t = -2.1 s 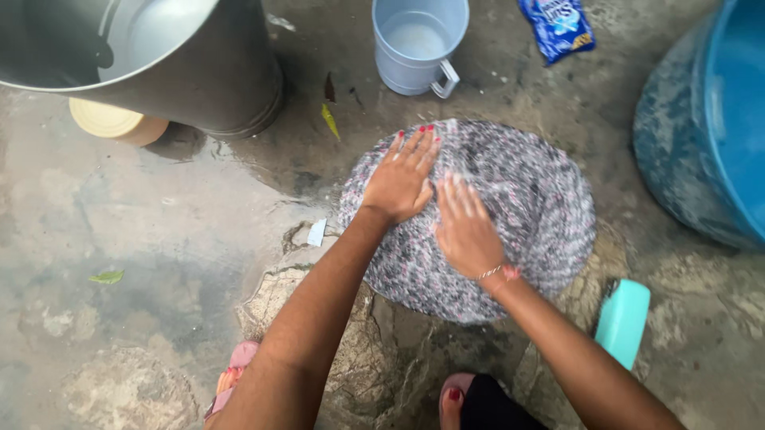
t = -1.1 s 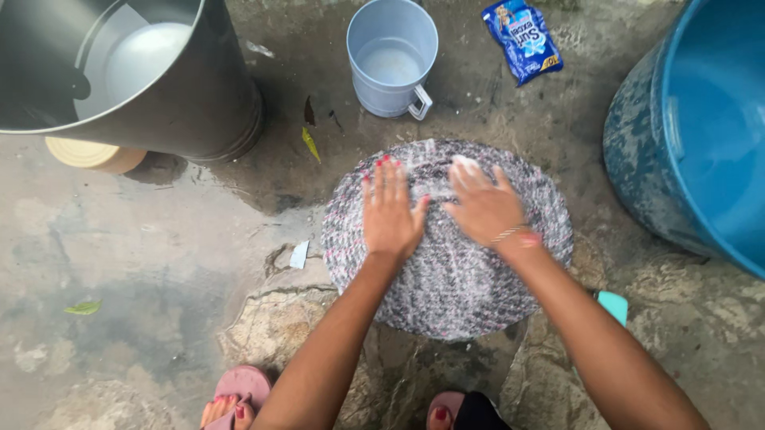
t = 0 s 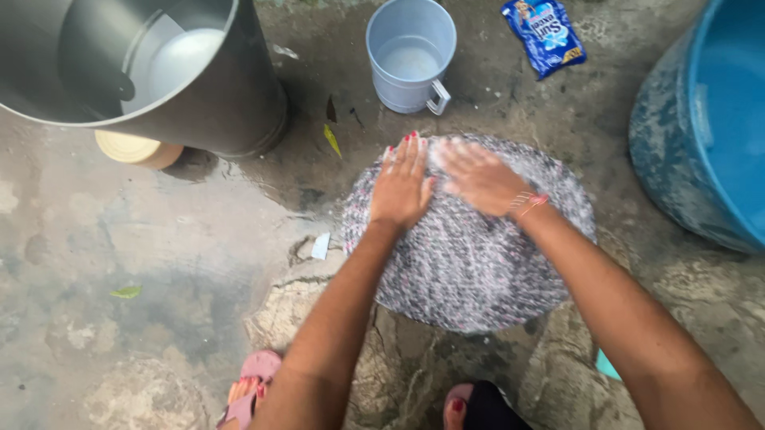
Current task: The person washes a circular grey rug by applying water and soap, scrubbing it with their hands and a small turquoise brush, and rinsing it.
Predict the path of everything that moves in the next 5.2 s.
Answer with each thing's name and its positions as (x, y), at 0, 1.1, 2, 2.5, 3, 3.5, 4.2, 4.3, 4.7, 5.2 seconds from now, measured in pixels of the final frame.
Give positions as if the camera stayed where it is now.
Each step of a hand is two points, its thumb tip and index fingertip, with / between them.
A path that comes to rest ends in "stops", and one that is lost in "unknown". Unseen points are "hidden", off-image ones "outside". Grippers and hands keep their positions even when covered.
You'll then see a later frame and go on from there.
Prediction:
left hand: (430, 179)/(420, 139) (447, 186)/(423, 147) (488, 227)/(486, 189) (488, 205)/(481, 162) (413, 216)/(395, 176) (382, 226)/(353, 192) (450, 236)/(425, 191) (436, 206)/(404, 167) (453, 176)/(432, 128) (482, 267)/(474, 224)
right hand: (449, 188)/(444, 150) (530, 177)/(546, 145) (497, 207)/(515, 174) (495, 175)/(526, 143) (469, 206)/(506, 189) (382, 239)/(395, 190) (506, 260)/(543, 233) (517, 235)/(551, 206) (517, 188)/(529, 151) (500, 244)/(534, 213)

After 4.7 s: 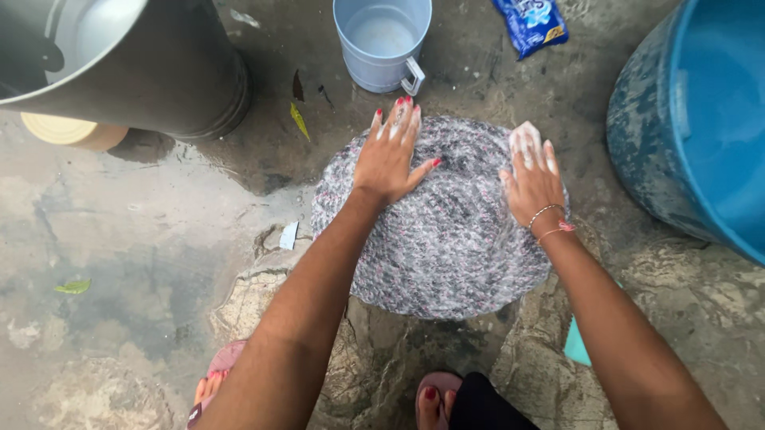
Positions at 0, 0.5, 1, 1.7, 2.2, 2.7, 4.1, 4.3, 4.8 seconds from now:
left hand: (436, 161)/(414, 109) (466, 254)/(457, 210) (489, 291)/(470, 212) (486, 260)/(477, 175) (399, 207)/(367, 151) (328, 185)/(328, 139) (504, 261)/(527, 244) (498, 269)/(516, 258) (412, 193)/(419, 215)
right hand: (501, 173)/(514, 134) (484, 231)/(519, 199) (478, 209)/(520, 173) (489, 200)/(513, 152) (461, 270)/(500, 236) (391, 201)/(417, 144) (550, 264)/(529, 208) (516, 280)/(525, 265) (430, 278)/(428, 257)

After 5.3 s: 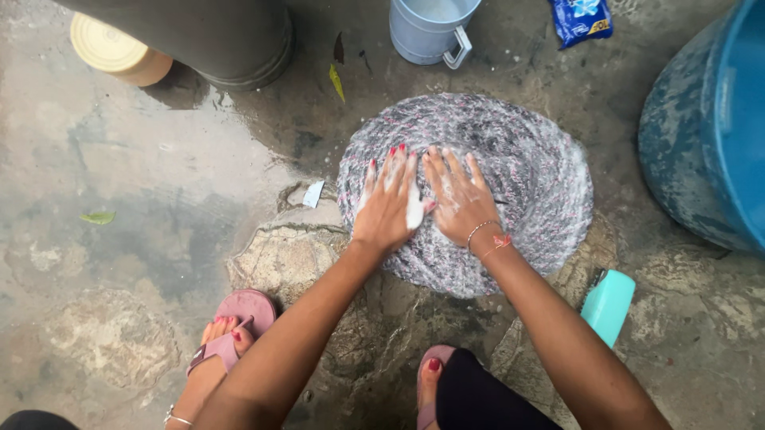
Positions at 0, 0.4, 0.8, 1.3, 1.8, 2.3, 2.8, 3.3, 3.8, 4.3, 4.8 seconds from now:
round grey braided rug: (465, 195) (465, 195) (465, 195) (465, 195) (464, 197) (464, 188) (490, 188) (498, 182) stops
turquoise scrub brush: (606, 311) (606, 311) (606, 311) (628, 253) (550, 231) (567, 194) (596, 178) (492, 254) (476, 245) (449, 246) (510, 202)
left hand: (433, 200)/(409, 155) (454, 148)/(424, 106) (522, 235)/(504, 184) (443, 213)/(457, 170) (373, 128)/(365, 107) (396, 134)/(372, 132) (406, 183)/(390, 184) (405, 175)/(380, 154) (408, 171)/(392, 134) stops
right hand: (428, 199)/(427, 158) (446, 229)/(465, 187) (579, 287)/(632, 268) (610, 248)/(658, 225) (534, 239)/(569, 202) (554, 205)/(573, 160) (565, 182)/(606, 142) (467, 257)/(487, 213) (457, 246)/(454, 214) (437, 254)/(432, 219) (481, 203)/(514, 157)

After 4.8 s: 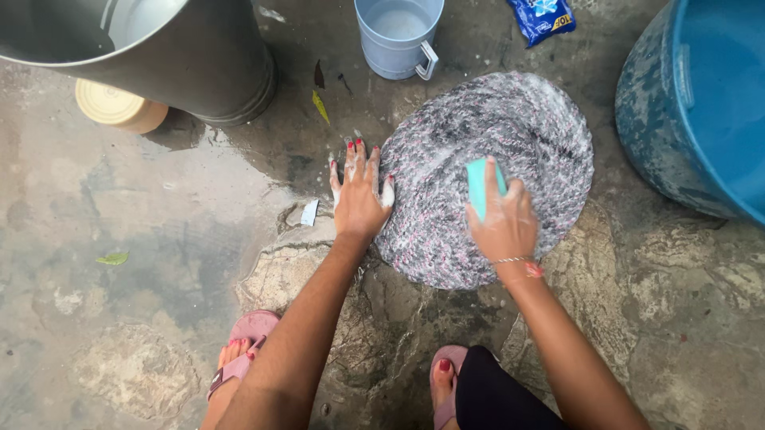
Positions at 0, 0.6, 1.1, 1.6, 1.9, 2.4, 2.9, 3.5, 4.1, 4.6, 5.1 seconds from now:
turquoise scrub brush: (489, 198) (492, 216) (503, 240) stops
left hand: (389, 180)/(373, 147) (391, 184)/(374, 151) (392, 184)/(375, 151) (389, 171)/(392, 153) (379, 45)/(361, 42) outside outside/(415, 9) outside outside (539, 46)/(565, 59) (536, 93)/(554, 108)
right hand: (466, 204)/(491, 157) (421, 220)/(444, 172) (428, 291)/(418, 252) (484, 196)/(472, 192) outside outside outside outside outside (497, 154)/(494, 114) (441, 158)/(433, 118)

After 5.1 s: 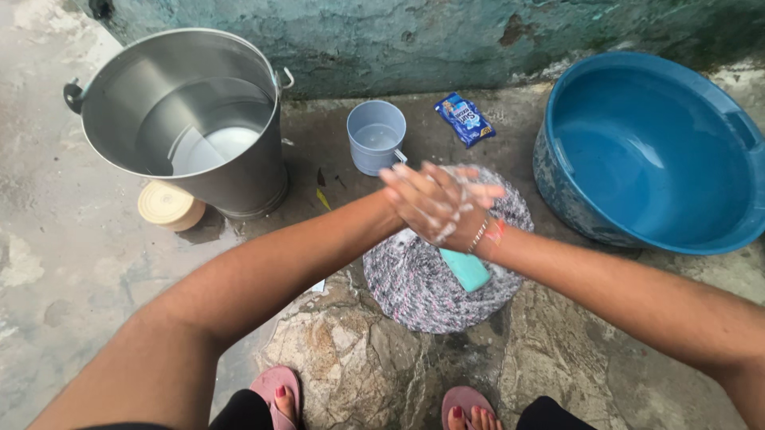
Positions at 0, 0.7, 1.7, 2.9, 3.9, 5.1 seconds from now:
turquoise scrub brush: (463, 260) (463, 260) (463, 260) (463, 260) (463, 260) (493, 275)
left hand: (463, 177)/(477, 186) (447, 206)/(461, 199) (460, 224)/(471, 176) (458, 228)/(476, 201) (399, 224)/(412, 212) (418, 270)/(401, 239)
right hand: (409, 217)/(399, 185) (411, 157)/(404, 172) (439, 207)/(428, 212) (420, 241)/(398, 192) (466, 256)/(471, 232) (483, 296)/(494, 279)

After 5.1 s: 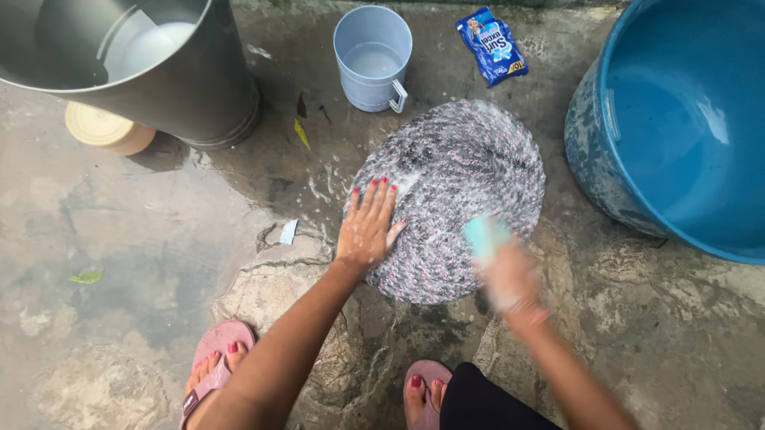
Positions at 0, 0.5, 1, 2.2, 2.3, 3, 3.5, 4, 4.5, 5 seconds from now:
turquoise scrub brush: (491, 247) (444, 265) (437, 297) (468, 283) (436, 308) (547, 221) (531, 223) (499, 227) (452, 261) (434, 310)
right hand: (476, 256)/(492, 238) (447, 277)/(451, 245) (448, 298)/(441, 262) (462, 299)/(464, 268) (441, 318)/(437, 280) (511, 239)/(524, 238) (501, 234)/(512, 232) (489, 240)/(510, 246) (451, 278)/(452, 263) (482, 277)/(488, 261)

